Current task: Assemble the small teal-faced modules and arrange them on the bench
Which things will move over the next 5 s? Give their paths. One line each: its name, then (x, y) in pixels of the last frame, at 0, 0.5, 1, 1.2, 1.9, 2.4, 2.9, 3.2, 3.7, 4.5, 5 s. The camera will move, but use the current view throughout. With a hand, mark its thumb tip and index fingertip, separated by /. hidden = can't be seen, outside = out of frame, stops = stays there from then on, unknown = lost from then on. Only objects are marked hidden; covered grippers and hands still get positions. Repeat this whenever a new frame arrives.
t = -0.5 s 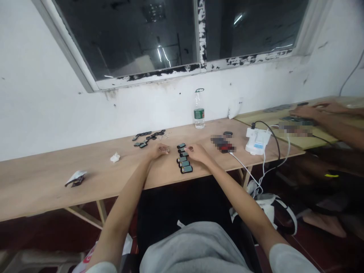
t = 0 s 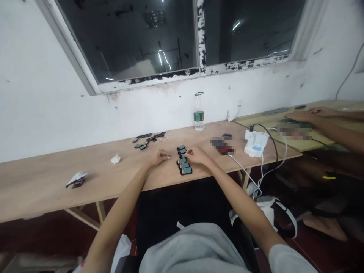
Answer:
left hand: (172, 158)/(171, 156) (170, 161)/(169, 155) (170, 162)/(172, 162) (175, 163)/(178, 157) (175, 166)/(178, 162) (175, 166)/(178, 163) (175, 165)/(177, 163) (175, 165)/(178, 160) (174, 162)/(178, 158) (160, 164)/(162, 159) (163, 163)/(164, 160)
right hand: (186, 154)/(186, 156) (184, 162)/(182, 162) (186, 161)/(185, 157) (182, 158)/(180, 156) (178, 159)/(176, 157) (178, 159)/(176, 157) (178, 159)/(176, 157) (178, 158)/(177, 156) (177, 157)/(177, 155) (189, 158)/(192, 157) (189, 157)/(190, 159)

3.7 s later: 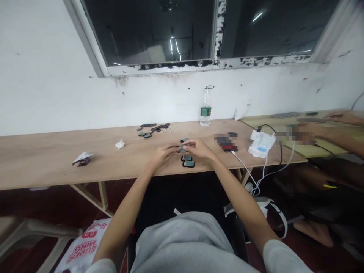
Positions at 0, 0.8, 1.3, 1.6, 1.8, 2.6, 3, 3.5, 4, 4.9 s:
teal-faced black module: (184, 149) (192, 151) (188, 153) stops
left hand: (177, 153)/(181, 149) (163, 153)/(165, 149) (166, 153)/(167, 150) (167, 152)/(168, 151) (169, 152)/(168, 150) (180, 156)/(184, 152) (180, 157)/(184, 154) (175, 151)/(178, 152) (162, 153)/(164, 153) (180, 161)/(179, 156)
right hand: (181, 148)/(181, 147) (192, 151)/(195, 150) (192, 149)/(193, 152) (188, 158)/(190, 159) (188, 159)/(191, 159) (184, 153)/(187, 151) (184, 151)/(187, 151) (183, 152)/(187, 151) (189, 153)/(191, 154) (191, 167)/(191, 160)

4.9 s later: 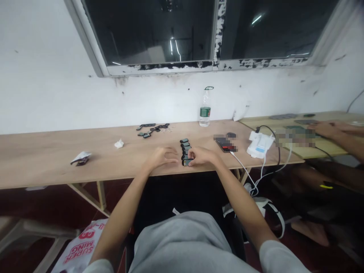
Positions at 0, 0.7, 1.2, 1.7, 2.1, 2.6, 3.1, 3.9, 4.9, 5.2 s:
teal-faced black module: (187, 162) (186, 155) (186, 153) (187, 163) (186, 163) (188, 162) (188, 162) (188, 162) (188, 164) (187, 156)
small silver battery: hidden hidden hidden (164, 151) (165, 152) (164, 152) (163, 152) (163, 152) (172, 153) (175, 153)
left hand: (179, 161)/(179, 156) (181, 158)/(184, 155) (180, 157)/(182, 155) (159, 151)/(160, 154) (164, 152)/(164, 150) (166, 153)/(168, 146) (153, 151)/(154, 149) (158, 151)/(159, 149) unknown
right hand: (190, 167)/(191, 160) (184, 154)/(185, 153) (185, 154)/(186, 152) (187, 163)/(189, 161) (188, 162)/(189, 160) (190, 160)/(191, 158) (202, 154)/(205, 155) (199, 149)/(202, 153) (187, 164)/(189, 161) (185, 156)/(185, 157)

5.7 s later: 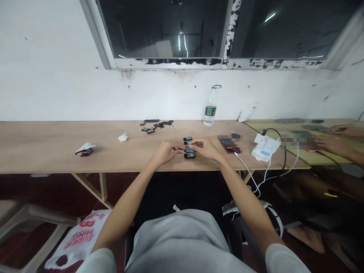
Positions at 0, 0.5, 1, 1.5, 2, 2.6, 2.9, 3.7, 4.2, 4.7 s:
teal-faced black module: (189, 149) (188, 150) (187, 151) (189, 150) (189, 150) (189, 160) stops
teal-faced black module: (189, 155) (189, 155) (189, 155) (189, 155) (189, 155) (189, 155) (190, 154) (189, 154) (190, 146) (189, 145)
small silver battery: (169, 147) (169, 147) (169, 147) (169, 147) (169, 147) (169, 147) (169, 147) (169, 147) (182, 147) (182, 147)
left hand: (185, 151)/(187, 151) (186, 154)/(184, 150) (184, 148)/(182, 148) (184, 147)/(186, 147) (186, 150)/(187, 149) (176, 150)/(176, 144) (170, 148)/(172, 146) (166, 148)/(165, 148) (185, 150)/(187, 148) (184, 147)/(187, 145)
right hand: (188, 146)/(187, 147) (186, 149)/(184, 149) (185, 150)/(185, 150) (187, 148)/(187, 148) (187, 148)/(187, 148) (188, 158)/(187, 159) (189, 153)/(189, 155) (192, 156)/(195, 156) (190, 147)/(192, 145) (189, 146)/(188, 144)

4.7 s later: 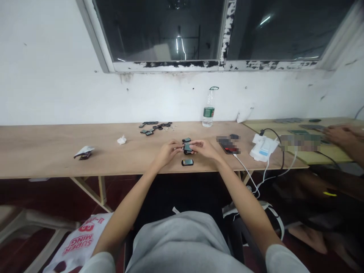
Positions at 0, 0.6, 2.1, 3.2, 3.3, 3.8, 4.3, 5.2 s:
teal-faced black module: (188, 147) (186, 150) (187, 158) stops
small silver battery: (171, 149) (171, 149) (171, 149) (171, 149) (172, 149) (181, 148) (180, 149) hidden
left hand: (183, 149)/(185, 147) (183, 152)/(183, 146) (174, 150)/(176, 148) (168, 148)/(169, 147) (174, 147)/(174, 145) (183, 150)/(184, 148) (184, 153)/(180, 151) (174, 152)/(174, 148)
right hand: (188, 147)/(187, 145) (186, 149)/(184, 148) (194, 153)/(195, 155) (194, 148)/(194, 150) (192, 147)/(192, 147) (187, 146)/(185, 146) (185, 149)/(183, 148) (189, 152)/(190, 152)

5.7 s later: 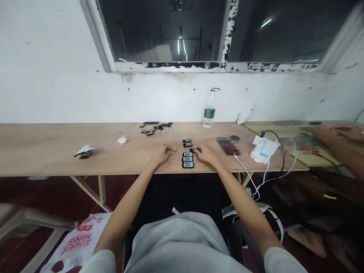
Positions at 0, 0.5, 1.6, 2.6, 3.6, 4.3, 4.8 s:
teal-faced black module: (188, 145) (188, 145) (188, 145) (188, 145) (198, 149) (199, 148) (190, 148)
small silver battery: (171, 150) (171, 150) (181, 148) hidden hidden hidden hidden
small silver battery: (173, 150) (173, 150) hidden hidden (172, 151) (181, 149) (183, 149)
left hand: (172, 152)/(172, 151) (172, 152)/(171, 152) (184, 151)/(183, 146) (177, 153)/(178, 150) (175, 153)/(175, 152) (184, 150)/(186, 149) (187, 150)/(189, 148)
right hand: (195, 151)/(194, 152) (199, 152)/(204, 153) (187, 148)/(185, 146) (195, 151)/(189, 150) (202, 149)/(200, 149) (199, 149)/(200, 147) (191, 147)/(190, 145)

